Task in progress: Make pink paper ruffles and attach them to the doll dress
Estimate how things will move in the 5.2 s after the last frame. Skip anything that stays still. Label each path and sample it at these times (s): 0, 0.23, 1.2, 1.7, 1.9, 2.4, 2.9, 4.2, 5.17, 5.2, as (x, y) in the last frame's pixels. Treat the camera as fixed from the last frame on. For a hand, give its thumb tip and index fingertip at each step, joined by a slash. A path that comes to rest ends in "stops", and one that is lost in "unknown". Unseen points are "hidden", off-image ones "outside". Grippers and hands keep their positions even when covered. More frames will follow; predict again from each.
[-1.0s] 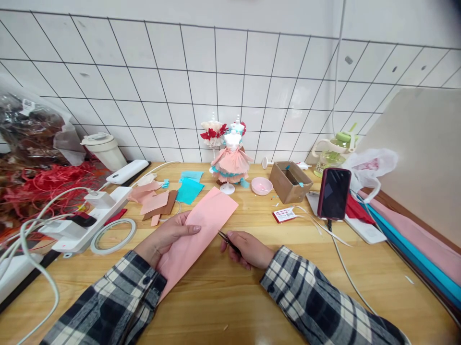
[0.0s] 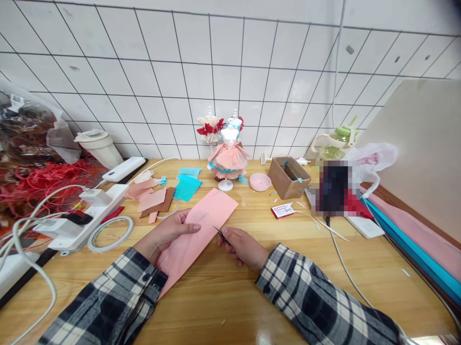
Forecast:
left hand: (201, 229)/(209, 215) (200, 227)/(207, 213) (202, 223)/(207, 208) (203, 225)/(208, 208) (203, 225)/(208, 209) (205, 226)/(208, 210) (209, 228)/(214, 214) (206, 227)/(212, 212) (210, 229)/(216, 216) (210, 230)/(216, 216)
right hand: (221, 226)/(220, 244) (222, 226)/(221, 243) (220, 228)/(222, 243) (222, 228)/(221, 245) (221, 228)/(220, 245) (222, 228)/(220, 244) (221, 228)/(221, 243) (220, 228)/(221, 245) (218, 226)/(219, 234) (218, 226)/(220, 235)

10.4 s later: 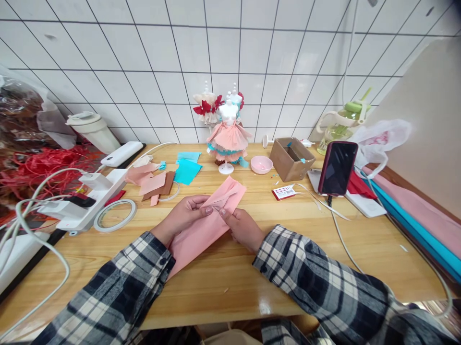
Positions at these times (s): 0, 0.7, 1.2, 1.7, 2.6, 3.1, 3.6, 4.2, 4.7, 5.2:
left hand: (214, 210)/(219, 203) (208, 206)/(212, 196) (208, 205)/(212, 194) (209, 208)/(213, 193) (213, 212)/(218, 197) (212, 210)/(217, 195) (211, 209)/(217, 197) (216, 213)/(221, 201) (216, 214)/(219, 204) (216, 213)/(215, 211)
right hand: (219, 209)/(213, 218) (220, 207)/(226, 220) (219, 207)/(224, 221) (219, 207)/(225, 221) (218, 209)/(224, 223) (219, 209)/(225, 224) (219, 208)/(224, 223) (219, 209)/(211, 217) unknown

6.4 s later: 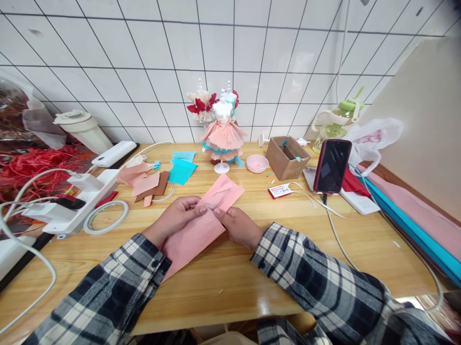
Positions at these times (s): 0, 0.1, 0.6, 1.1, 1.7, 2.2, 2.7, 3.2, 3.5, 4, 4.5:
large folded pink paper sheet: (200, 226) (199, 226) (198, 226) (201, 230) (200, 232) (199, 232) (200, 237) (200, 237) (200, 237) (200, 238) (191, 242)
small scissors: (215, 213) (215, 213) (214, 213) (215, 214) (215, 214) (214, 213) (214, 214) (214, 214) (214, 214) (214, 215) (227, 206)
left hand: (209, 210)/(208, 212) (209, 210)/(208, 212) (206, 208)/(208, 210) (213, 213)/(208, 218) (213, 214)/(209, 219) (210, 212)/(211, 216) (212, 216)/(208, 224) (213, 216)/(206, 224) (213, 216)/(207, 224) (213, 217)/(209, 224) (206, 209)/(205, 215)
right hand: (213, 209)/(208, 221) (213, 209)/(211, 224) (214, 207)/(211, 223) (213, 209)/(209, 223) (213, 209)/(206, 221) (213, 207)/(219, 226) (213, 210)/(221, 226) (212, 212)/(219, 227) (212, 212)/(219, 227) (211, 212)/(218, 227) (227, 201)/(231, 217)

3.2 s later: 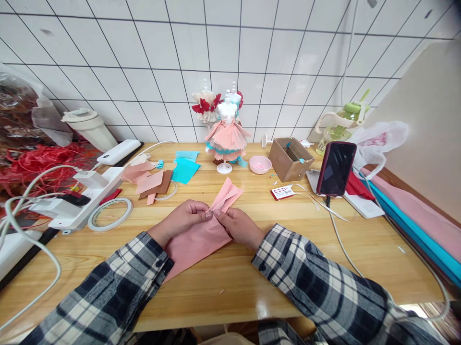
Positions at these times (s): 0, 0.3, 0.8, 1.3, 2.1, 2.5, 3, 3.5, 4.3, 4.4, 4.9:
large folded pink paper sheet: (202, 236) (202, 236) (201, 237) (193, 241) (159, 168) stops
small scissors: (216, 214) (216, 214) (217, 214) (230, 206) (232, 207) (224, 223) (215, 210) (257, 206) (255, 209) (255, 209) (260, 204)
pink paper strip: hidden hidden hidden (225, 200) (222, 200) (209, 218) (206, 220) (226, 218) (220, 219) stops
left hand: (216, 216)/(209, 223) (216, 216)/(209, 224) (215, 216)/(211, 223) (209, 208)/(207, 214) (131, 141)/(129, 143) (189, 203)/(195, 199) (203, 220)/(202, 217) (196, 211)/(203, 209) (181, 209)/(185, 205) (178, 217)/(177, 205) (198, 217)/(192, 222)
right hand: (214, 211)/(221, 226) (214, 211)/(221, 226) (214, 211)/(220, 227) (230, 201)/(234, 217) (236, 209)/(229, 208) (230, 224)/(220, 221) (208, 213)/(215, 215) (253, 218)/(248, 213) (260, 217)/(253, 202) (259, 215)/(252, 202) (260, 209)/(254, 199)

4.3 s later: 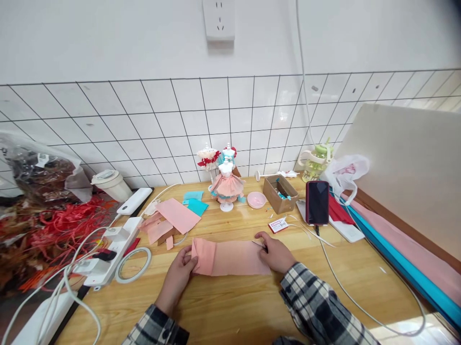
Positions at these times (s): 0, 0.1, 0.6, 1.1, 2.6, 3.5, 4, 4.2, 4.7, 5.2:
small scissors: (259, 244) (259, 245) (263, 239) (268, 230) (252, 275) (247, 282) (239, 280) stops
pink paper strip: (230, 258) (229, 259) (232, 256) (222, 269) stops
left hand: (198, 254)/(199, 248) (195, 261)/(193, 249) (212, 259)/(208, 264) (173, 286)/(164, 298) (226, 261)/(230, 261) (229, 260)/(232, 261) (225, 260)/(229, 248) stops
right hand: (264, 252)/(257, 238) (263, 250)/(255, 238) (263, 244)/(257, 235) (268, 235)/(264, 227) (246, 263)/(248, 281) (239, 265)/(240, 284) (237, 273)/(238, 288) stops

